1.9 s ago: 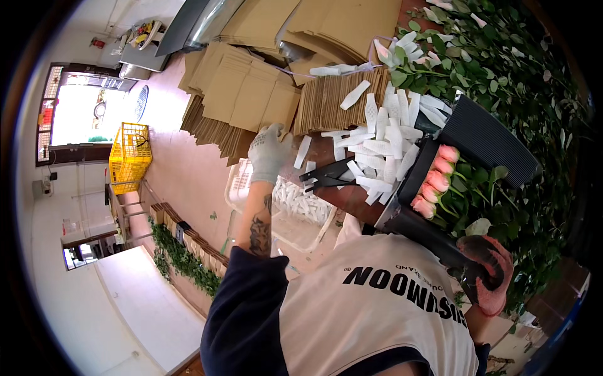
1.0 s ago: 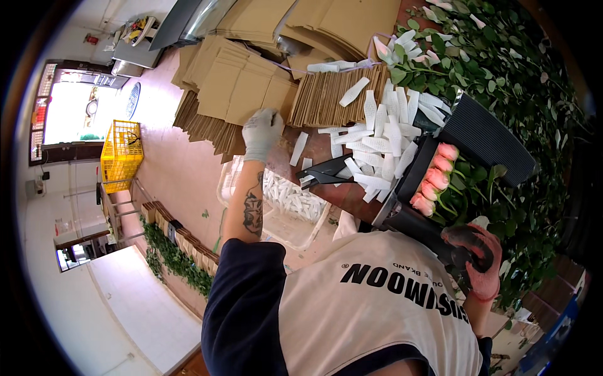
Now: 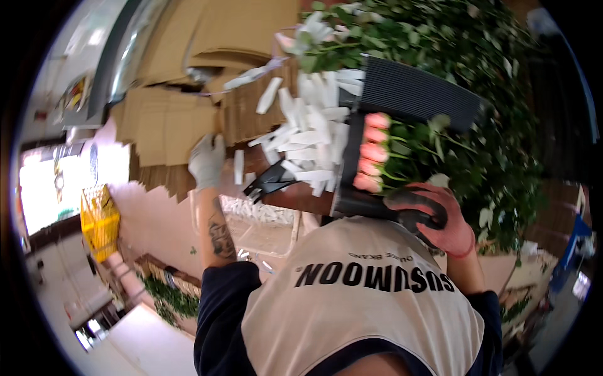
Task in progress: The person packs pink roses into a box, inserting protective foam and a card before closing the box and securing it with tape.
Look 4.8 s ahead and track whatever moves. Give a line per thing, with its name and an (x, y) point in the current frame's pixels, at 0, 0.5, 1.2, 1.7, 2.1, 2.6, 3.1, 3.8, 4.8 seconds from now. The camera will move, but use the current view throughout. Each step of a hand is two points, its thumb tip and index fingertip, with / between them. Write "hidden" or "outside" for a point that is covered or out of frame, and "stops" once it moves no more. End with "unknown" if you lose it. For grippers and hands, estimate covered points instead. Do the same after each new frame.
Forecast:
small brown cardboard card: (204, 128) (202, 146) (440, 171) (435, 167) (439, 169) (421, 164) (456, 162) (456, 166) (392, 165)
black corrugated wrapping sheet: (396, 146) (405, 157) (403, 157) (401, 157) (399, 157) (404, 155) stops
left hand: (220, 137)/(215, 138) (194, 170)/(192, 168) (357, 176)/(350, 178) (364, 177)/(358, 176) (360, 175)/(353, 175) (350, 175)/(348, 171) (378, 226)/(377, 201) (368, 199)/(374, 182) (379, 192)/(395, 165)
right hand: (414, 231)/(399, 203) (423, 234)/(411, 205) (451, 191)/(444, 180) (442, 187)/(436, 182) (446, 190)/(439, 184) (441, 175)/(434, 168) (471, 180)/(463, 169) (471, 183)/(463, 173) (411, 179)/(415, 169)

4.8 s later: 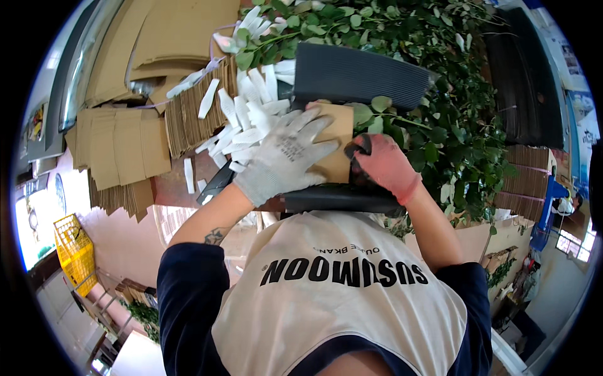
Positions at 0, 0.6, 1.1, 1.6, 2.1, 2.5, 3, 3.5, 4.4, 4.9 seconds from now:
small brown cardboard card: (332, 143) (320, 168) (327, 137) (189, 109) (179, 108) stops
black corrugated wrapping sheet: (347, 132) (343, 150) (342, 148) (338, 161) (346, 153) (344, 144) (349, 148) (348, 144) (346, 145) (342, 144)
left hand: (322, 173)/(335, 143) (311, 180)/(318, 142) (312, 145)/(292, 152) (179, 127)/(182, 127) (253, 147)/(261, 136) (314, 113)/(303, 119) (292, 130)/(300, 128) (329, 173)/(345, 149) (294, 126)/(293, 126) (302, 108)/(289, 128)
right hand: (355, 154)/(358, 144) (358, 167)/(351, 147) (395, 185)/(401, 158) (374, 236)/(375, 213) (386, 167)/(395, 147) (365, 157)/(365, 133) (364, 157)/(366, 122) (369, 205)/(359, 189) (364, 130)/(369, 111) (338, 177)/(335, 135)

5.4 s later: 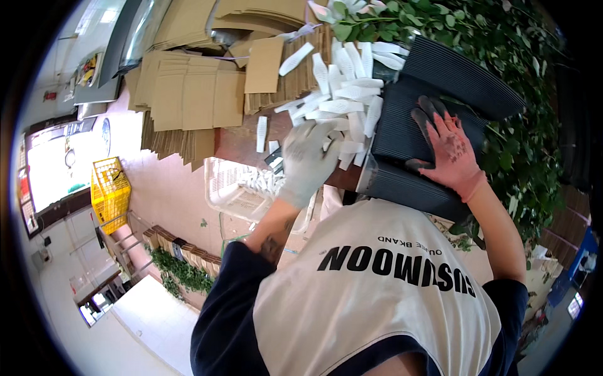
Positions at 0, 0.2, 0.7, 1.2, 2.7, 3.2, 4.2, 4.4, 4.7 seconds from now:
small brown cardboard card: (264, 65) (264, 65) (264, 65) (264, 65) (264, 65) (256, 64) (422, 129) (420, 129) (417, 128)
black corrugated wrapping sheet: (429, 132) (430, 130) (431, 132) (435, 133) (432, 129) (435, 132) (440, 139) stops
black plier stapler: (277, 160) (302, 153) (258, 101) (366, 47) (260, 142) (276, 145) stops
left hand: (335, 142)/(329, 123) (306, 162)/(300, 131) (267, 124)/(259, 80) (362, 57)/(337, 15) (289, 150)/(303, 130) (269, 84)/(241, 55) (396, 165)/(383, 128) (399, 160)/(385, 123) (396, 161)/(393, 123)
right hand: (417, 168)/(427, 120) (418, 168)/(427, 119) (408, 166)/(417, 117) (407, 164)/(416, 116) (425, 185)/(416, 157) (422, 193)/(420, 163) (440, 122)/(441, 124) (439, 120)/(444, 124) (435, 126)/(441, 126)

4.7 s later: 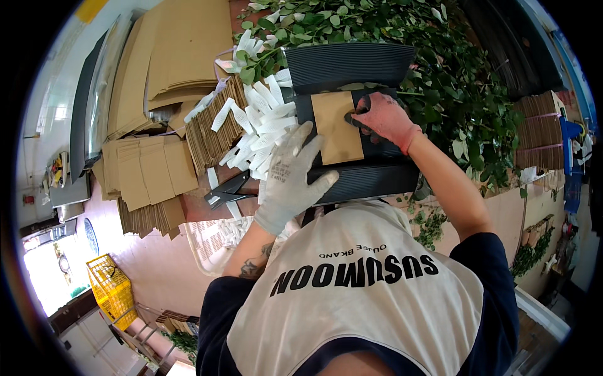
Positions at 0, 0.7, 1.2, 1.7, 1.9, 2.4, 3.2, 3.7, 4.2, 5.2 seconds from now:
small brown cardboard card: (336, 128) (313, 130) (187, 154) (175, 163) stops
black plier stapler: (228, 191) (228, 191) (228, 191) (228, 191) (228, 191) (228, 191) (228, 191) (228, 191) (228, 191) (216, 123)
left hand: (323, 162)/(308, 133) (296, 127)/(283, 113) (170, 141)/(159, 137) (270, 94)/(274, 91) (277, 97)/(285, 96) (305, 108)/(300, 97) (314, 100)/(305, 95) (312, 100)/(308, 93) (307, 109)/(299, 94) (198, 132)/(186, 112)
right hand: (352, 118)/(360, 116) (338, 128)/(335, 118) (361, 125)/(358, 90) (367, 128)/(363, 101) (371, 125)/(367, 101) (364, 106)/(358, 89) (354, 100)/(358, 84) (335, 157)/(333, 120) stops

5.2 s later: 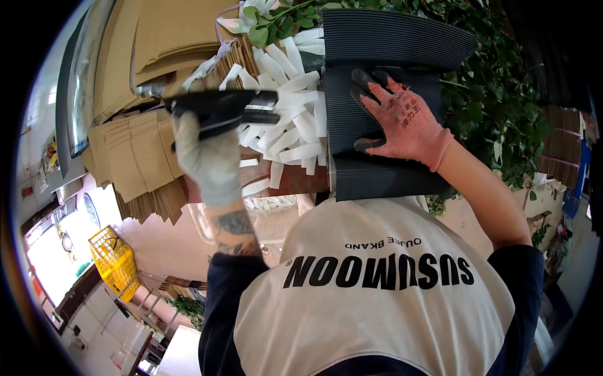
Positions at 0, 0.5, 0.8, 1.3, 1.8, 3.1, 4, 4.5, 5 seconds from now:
small brown cardboard card: (162, 146) (162, 146) (162, 146) (162, 146) (162, 146) (403, 116) (366, 111) (362, 107) (363, 104)
black plier stapler: (221, 110) (285, 49) (288, 53) (198, 105) (218, 158) (222, 169) stops
left hand: (197, 119)/(180, 91) (294, 62)/(257, 25) (291, 48)/(265, 34) (223, 121)/(200, 82) (239, 175)/(244, 154) (316, 132)/(317, 122) (327, 93)/(325, 100) (370, 168)/(379, 135) (372, 169)/(378, 135)
right hand: (367, 146)/(364, 96) (361, 150)/(361, 99) (364, 148)/(362, 98) (366, 142)/(365, 90) (370, 141)/(367, 89) (420, 115)/(408, 97) (391, 106)/(391, 106) (392, 105)/(398, 94) (389, 144)/(378, 107)

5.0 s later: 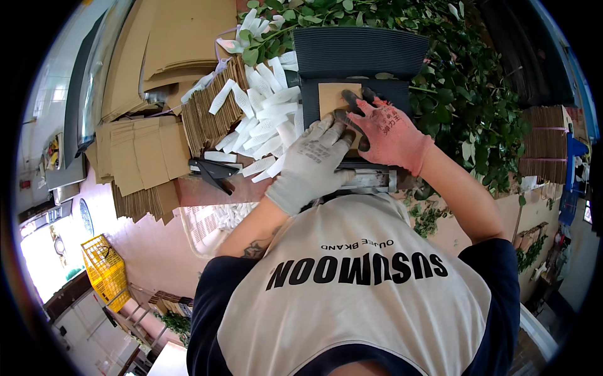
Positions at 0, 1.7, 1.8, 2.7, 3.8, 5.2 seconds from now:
small brown cardboard card: (340, 115) (338, 119) (339, 119) (336, 119) (351, 163) (351, 163)
left hand: (346, 170)/(351, 139) (312, 99)/(302, 106) (312, 98)/(303, 104) (315, 100)/(303, 102) (311, 94)/(306, 96) (229, 182)/(241, 168)
right hand: (363, 149)/(352, 116) (345, 145)/(341, 107) (345, 145)/(341, 107) (342, 135)/(342, 92) (354, 149)/(345, 118) (357, 148)/(342, 105)

